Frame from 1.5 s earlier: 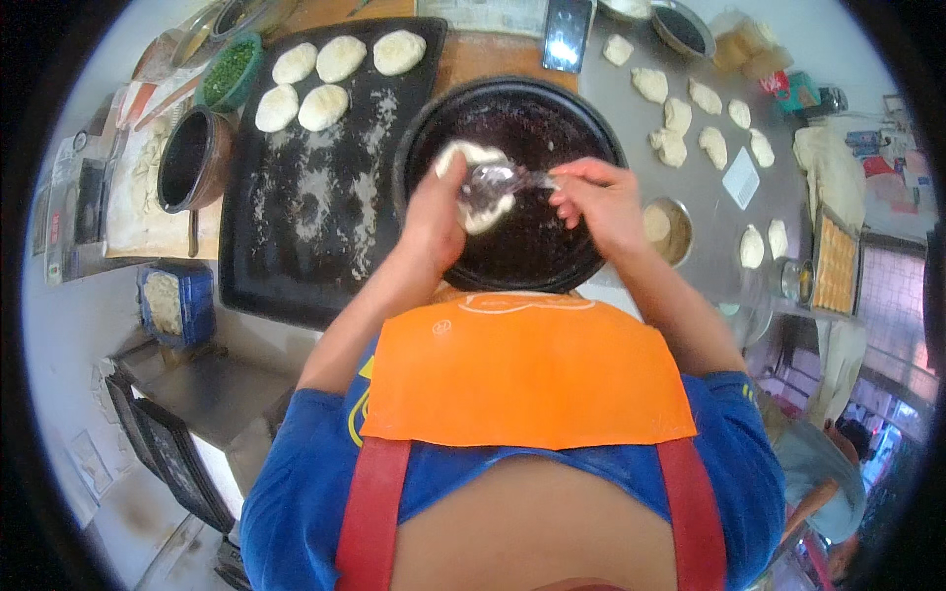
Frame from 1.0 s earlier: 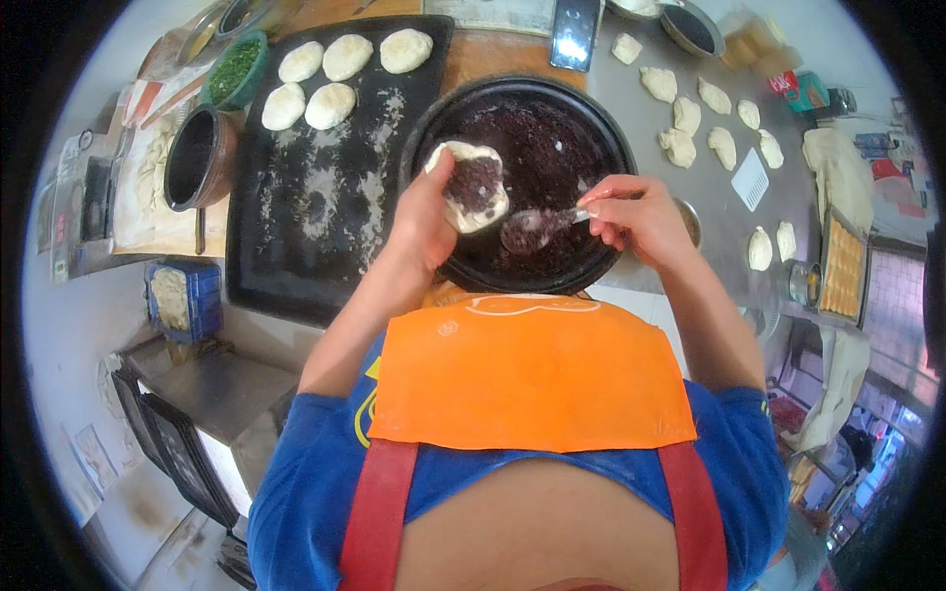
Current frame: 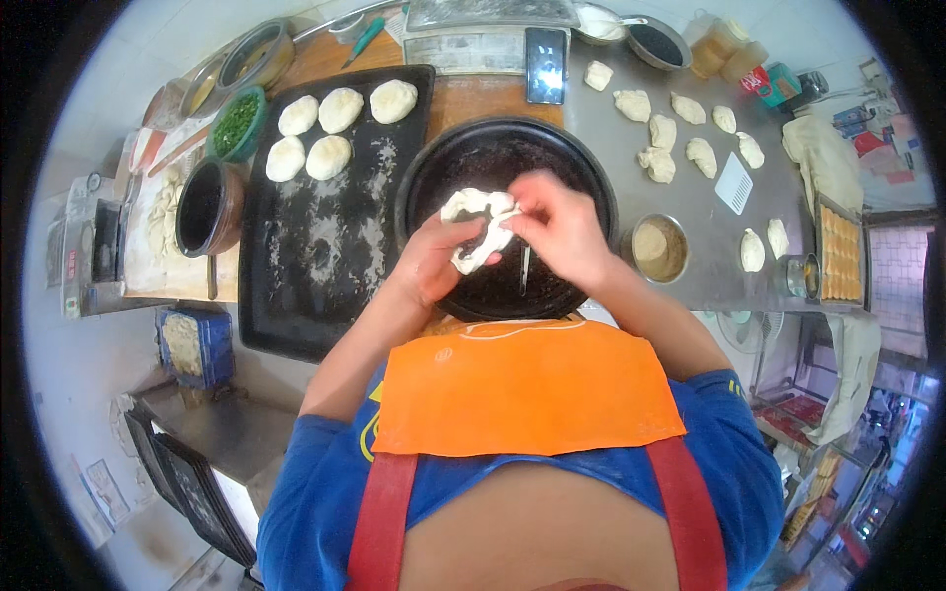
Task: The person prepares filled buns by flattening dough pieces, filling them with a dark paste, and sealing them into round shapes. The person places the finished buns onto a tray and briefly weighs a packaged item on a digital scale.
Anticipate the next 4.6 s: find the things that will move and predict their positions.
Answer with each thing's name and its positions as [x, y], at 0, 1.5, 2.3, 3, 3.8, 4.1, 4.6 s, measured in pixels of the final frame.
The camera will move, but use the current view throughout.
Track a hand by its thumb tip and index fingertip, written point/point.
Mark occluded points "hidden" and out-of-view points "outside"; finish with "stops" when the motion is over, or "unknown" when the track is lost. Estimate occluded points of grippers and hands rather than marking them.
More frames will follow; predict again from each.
white dough piece: [479, 228] [500, 235] [502, 222] [634, 228] [625, 240] [346, 267] [364, 154]
left hand: [479, 221]/[491, 201] [495, 221]/[504, 196] [472, 166]/[510, 174] [545, 163]/[587, 178] [510, 206]/[560, 219] [341, 236]/[385, 221] [330, 330]/[308, 310]
right hand: [508, 219]/[512, 200] [511, 228]/[511, 218] [508, 230]/[508, 209] [571, 256]/[588, 194] [647, 251]/[618, 168] [385, 262]/[364, 218] [370, 165]/[386, 123]

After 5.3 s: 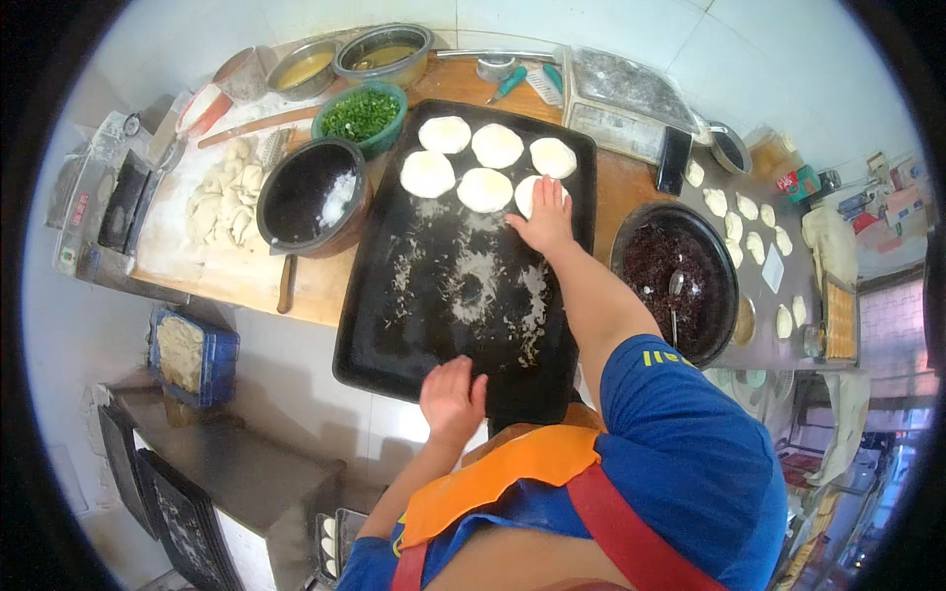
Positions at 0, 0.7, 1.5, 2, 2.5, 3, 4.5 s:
white dough piece: [733, 253] [733, 253] [686, 234] [717, 256] [695, 256] [675, 275] [610, 274]
left hand: [481, 379]/[470, 364] [479, 376]/[470, 363] [693, 275]/[677, 243] [733, 227]/[722, 237] [671, 232]/[662, 249] [671, 221]/[675, 244] [605, 255]/[608, 243]
right hand: [509, 216]/[541, 179] [503, 156]/[522, 132] [693, 238]/[698, 229] [745, 228]/[730, 230] [725, 218]/[703, 236] [710, 220]/[695, 239] [676, 320]/[669, 319]

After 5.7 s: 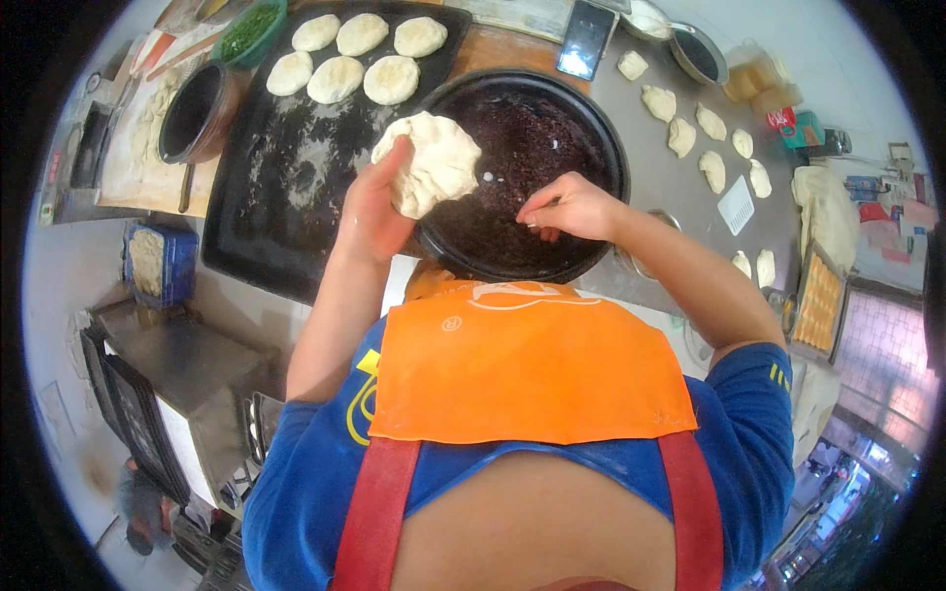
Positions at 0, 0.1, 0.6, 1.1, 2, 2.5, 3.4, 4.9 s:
metal spoon: [532, 219] [535, 216] [516, 179] [540, 180] [556, 169] [542, 181] hidden hidden
white dough piece: [429, 163] [435, 164] [490, 182] [484, 184] [470, 179] [493, 185] [506, 182] [533, 182]
left hand: [398, 138]/[430, 130] [409, 138]/[438, 132] [454, 149]/[502, 151] [487, 162]/[492, 146] [443, 147]/[475, 142] [467, 152]/[502, 148] [499, 178]/[516, 158] [533, 166]/[541, 149]
right hand: [530, 219]/[524, 223] [535, 210]/[529, 216] [531, 212]/[522, 189] [571, 172]/[558, 173] [573, 175]/[560, 165] [572, 172]/[556, 171] [528, 181]/[530, 170] [549, 192]/[550, 157]

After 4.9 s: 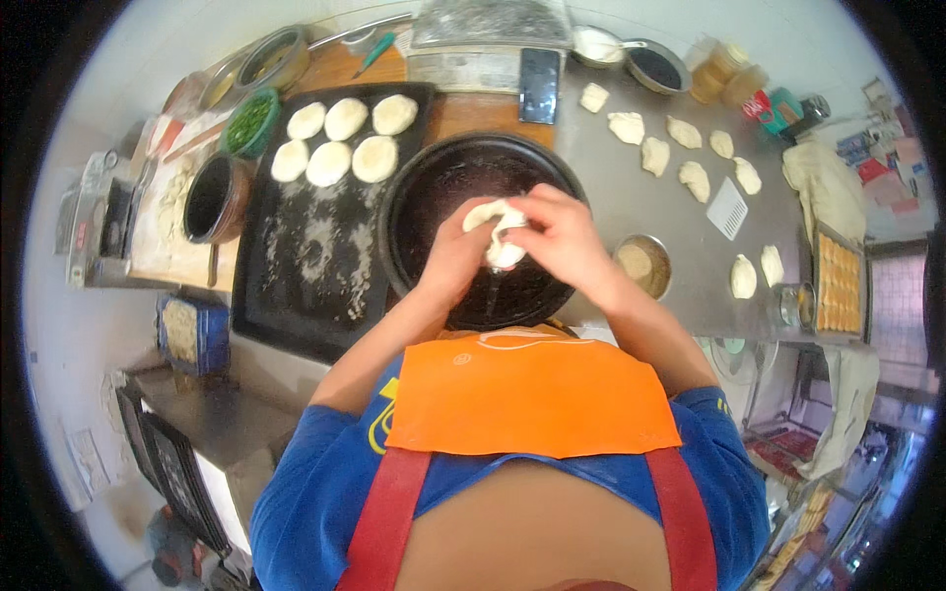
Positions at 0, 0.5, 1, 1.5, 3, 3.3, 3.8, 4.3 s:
white dough piece: [498, 233] [505, 247] [511, 233] [603, 233] [259, 204] [269, 202] [277, 207] [289, 200]
left hand: [497, 219]/[504, 201] [502, 240]/[516, 222] [489, 196]/[515, 196] [524, 177]/[564, 182] [252, 305]/[269, 294] [257, 336]/[266, 325] [243, 285]/[249, 276] [310, 220]/[285, 196]
right hand: [511, 240]/[507, 207] [522, 242]/[516, 217] [513, 212]/[522, 207] [574, 267]/[585, 205] [269, 218]/[264, 182] [276, 213]/[268, 189] [283, 250]/[276, 211] [274, 148]/[288, 131]

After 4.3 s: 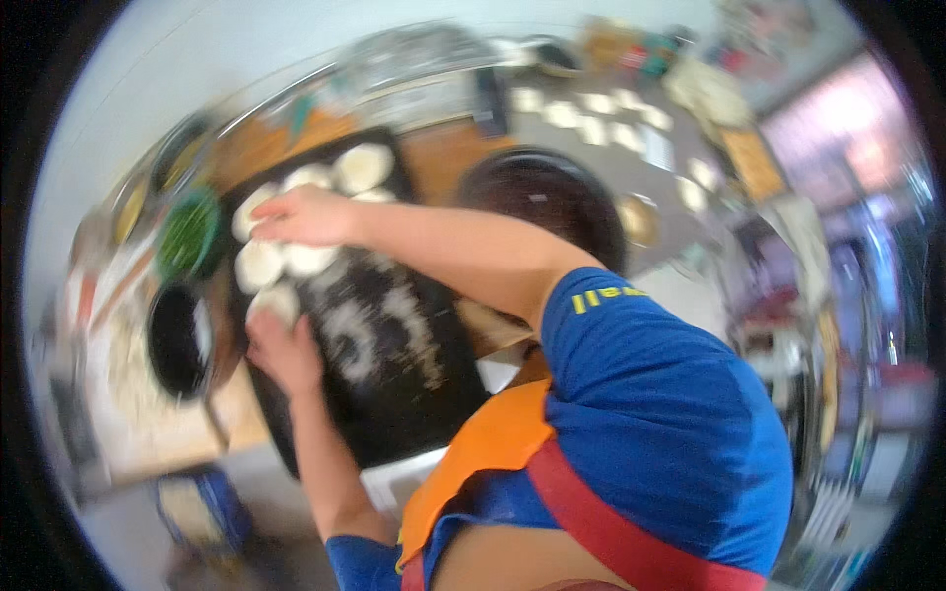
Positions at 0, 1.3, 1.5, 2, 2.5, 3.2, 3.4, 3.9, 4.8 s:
white dough piece: [627, 137] [523, 175] [530, 187] [505, 199] [478, 201] [406, 230] [392, 247] [393, 280] [427, 277]
left hand: [302, 322]/[262, 307] [591, 129]/[584, 135] [590, 133]/[589, 145] [549, 150]/[551, 162] [510, 164]/[520, 170] [454, 217]/[457, 203] [459, 240]/[444, 241] [438, 274]/[434, 257] [488, 272]/[457, 246]
right hand: [261, 238]/[260, 218] [621, 148]/[623, 116] [612, 133]/[611, 121] [587, 135]/[574, 148] [584, 154]/[571, 145] [572, 250]/[553, 245] [552, 277]/[544, 280] [553, 248]/[551, 248] [559, 227]/[551, 237]

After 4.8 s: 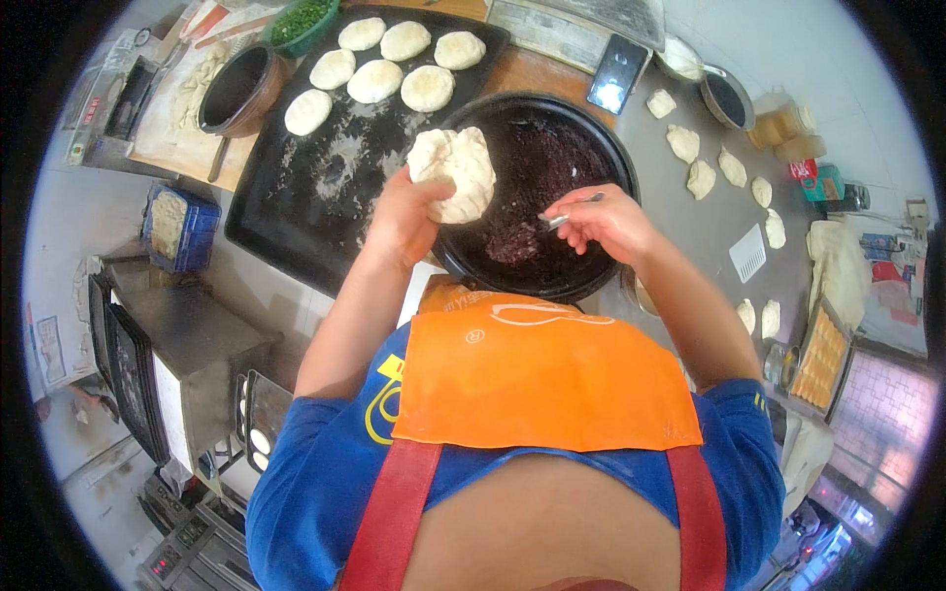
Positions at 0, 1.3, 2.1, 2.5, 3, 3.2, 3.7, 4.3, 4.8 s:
metal spoon: [550, 225] [532, 234] [553, 194] [545, 166] [564, 184] [534, 264] stops
white dough piece: [452, 174] [456, 163] [453, 179] [496, 190] [487, 180] [481, 166] [512, 192] [527, 199] [527, 190]
left hand: [453, 185]/[455, 148] [433, 133]/[452, 124] [430, 146]/[457, 140] [454, 154]/[499, 149] [452, 152]/[485, 145] [441, 137]/[481, 128] [500, 168]/[521, 164] [511, 151]/[539, 167] [522, 168]/[534, 156]
right hand: [564, 208]/[553, 213] [532, 221]/[529, 229] [581, 185]/[568, 181] [574, 191]/[564, 173] [598, 188]/[585, 181] [556, 245]/[553, 195] [533, 191]/[542, 162] [538, 188]/[529, 152] [550, 197]/[540, 170]

